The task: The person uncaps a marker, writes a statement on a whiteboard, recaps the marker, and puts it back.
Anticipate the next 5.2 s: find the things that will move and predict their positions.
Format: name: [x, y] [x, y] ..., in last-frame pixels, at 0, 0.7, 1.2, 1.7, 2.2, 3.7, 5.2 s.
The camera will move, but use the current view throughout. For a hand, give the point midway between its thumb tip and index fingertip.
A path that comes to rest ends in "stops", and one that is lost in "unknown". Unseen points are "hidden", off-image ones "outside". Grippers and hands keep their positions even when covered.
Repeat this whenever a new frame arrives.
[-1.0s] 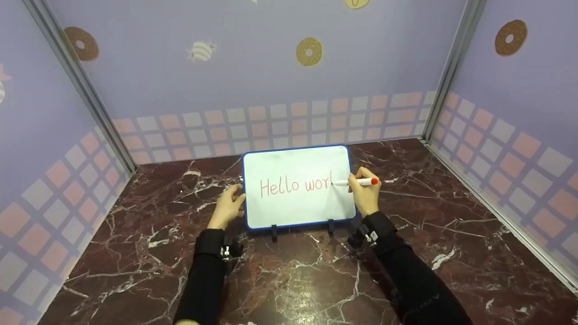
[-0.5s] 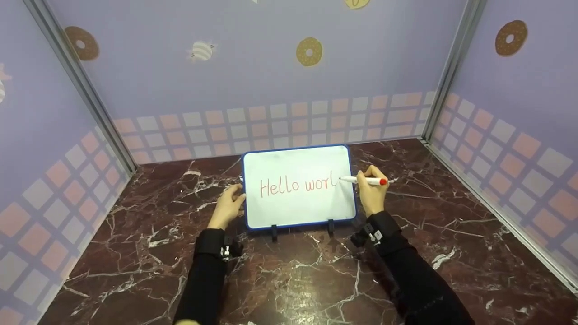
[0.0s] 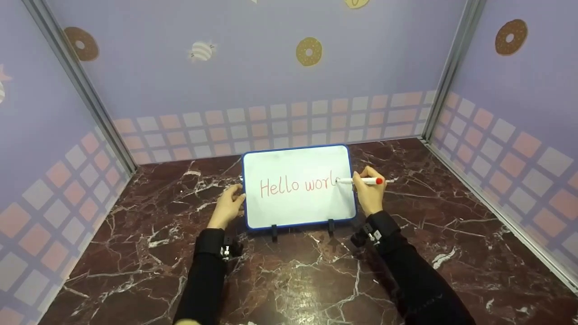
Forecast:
white marker with red end: [360, 181] [363, 174] [364, 180] [371, 178] [368, 174] [370, 174] [357, 186]
left hand: [242, 187] [242, 187] [242, 188] [242, 187] [241, 187] [241, 189] [211, 195]
right hand: [355, 174] [357, 167] [359, 174] [366, 171] [363, 168] [366, 168] [354, 179]

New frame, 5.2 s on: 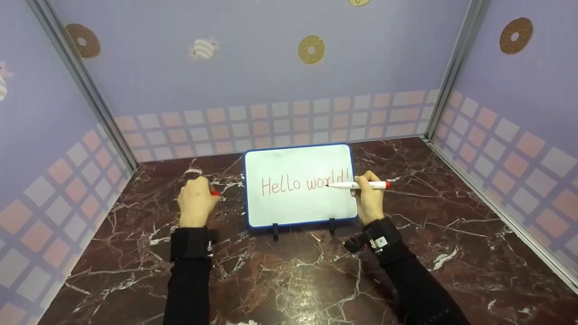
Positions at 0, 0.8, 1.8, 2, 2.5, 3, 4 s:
white marker with red end: [359, 185] [343, 187] [333, 196] [333, 195] [334, 193] [325, 186] [319, 190]
red marker cap: [214, 193] [282, 202] [301, 203] [303, 200] [305, 197] [295, 190] [297, 192]
left hand: [212, 193] [282, 202] [302, 200] [307, 199] [308, 195] [298, 189] [299, 189]
right hand: [356, 178] [339, 179] [326, 189] [328, 188] [328, 185] [328, 172] [312, 185]

